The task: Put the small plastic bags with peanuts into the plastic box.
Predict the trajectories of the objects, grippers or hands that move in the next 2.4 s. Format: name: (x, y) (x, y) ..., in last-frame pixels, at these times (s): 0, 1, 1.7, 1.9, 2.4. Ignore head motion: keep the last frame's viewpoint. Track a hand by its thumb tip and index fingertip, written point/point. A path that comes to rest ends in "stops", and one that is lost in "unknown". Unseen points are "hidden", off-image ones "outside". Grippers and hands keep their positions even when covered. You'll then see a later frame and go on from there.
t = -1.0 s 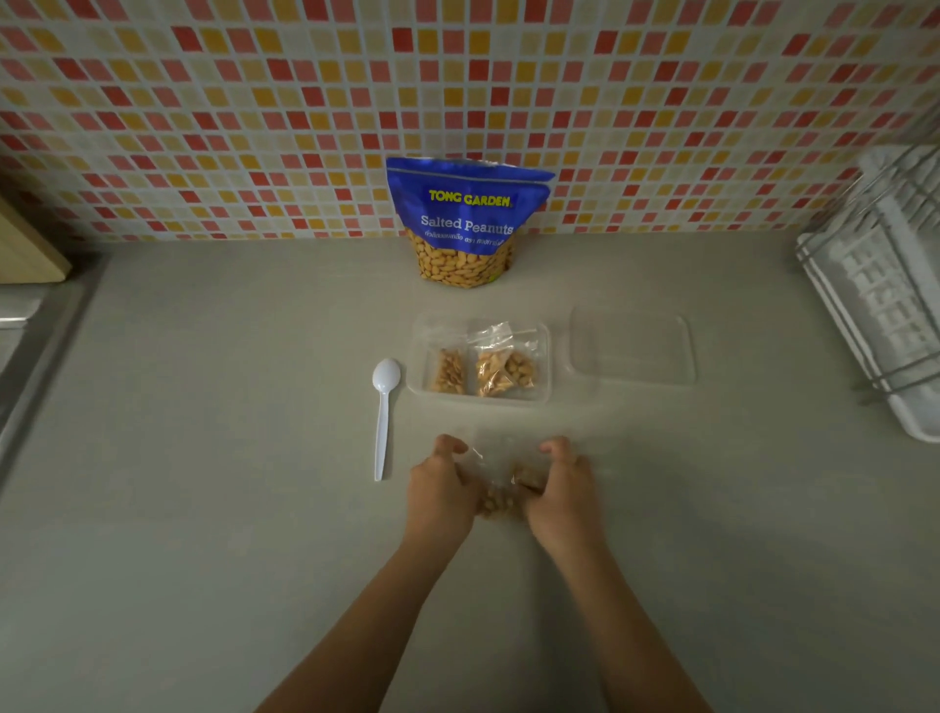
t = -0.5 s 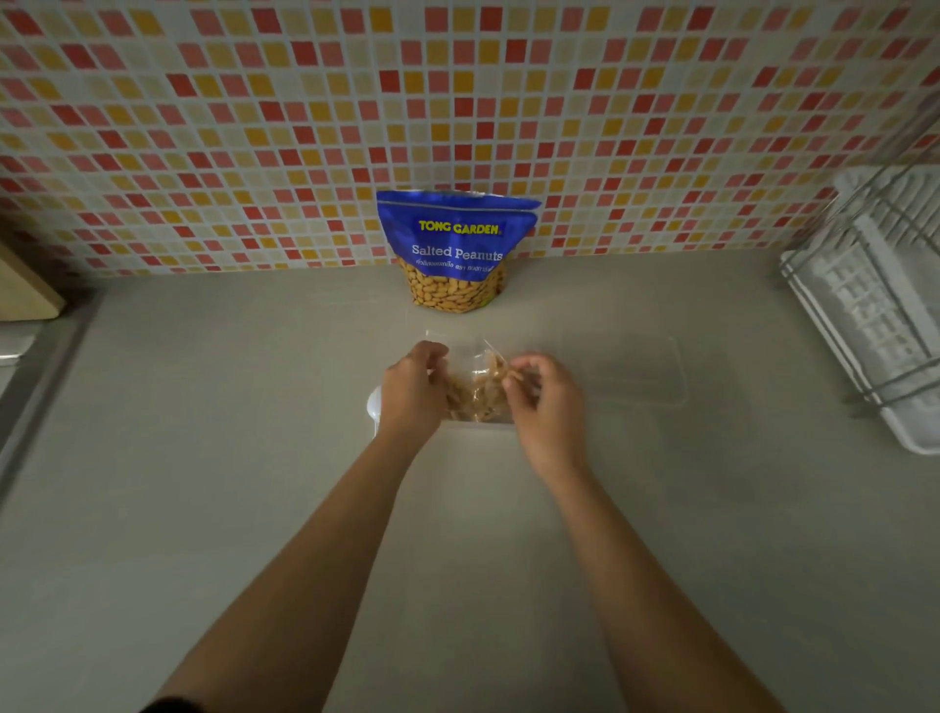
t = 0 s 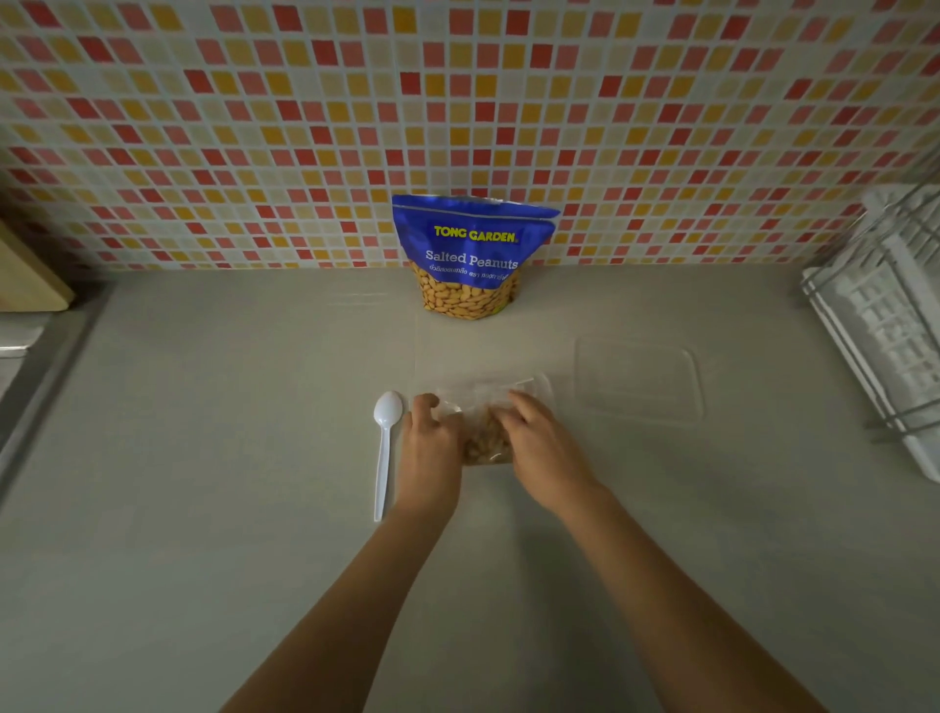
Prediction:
small clear bag of peanuts: (482, 426) (497, 449) stops
clear plastic lid: (637, 379) (635, 386) (519, 404) (496, 430) (490, 442)
clear plastic box: (482, 422) (493, 444) (498, 448) stops
left hand: (445, 443)/(455, 426) (409, 460)/(415, 427) (440, 406)/(427, 384) (430, 435)/(411, 419) (414, 453)/(407, 434)
right hand: (522, 431)/(496, 396) (617, 416)/(702, 388) (578, 428)/(596, 393) (572, 438)/(574, 421) (562, 449)/(567, 416)

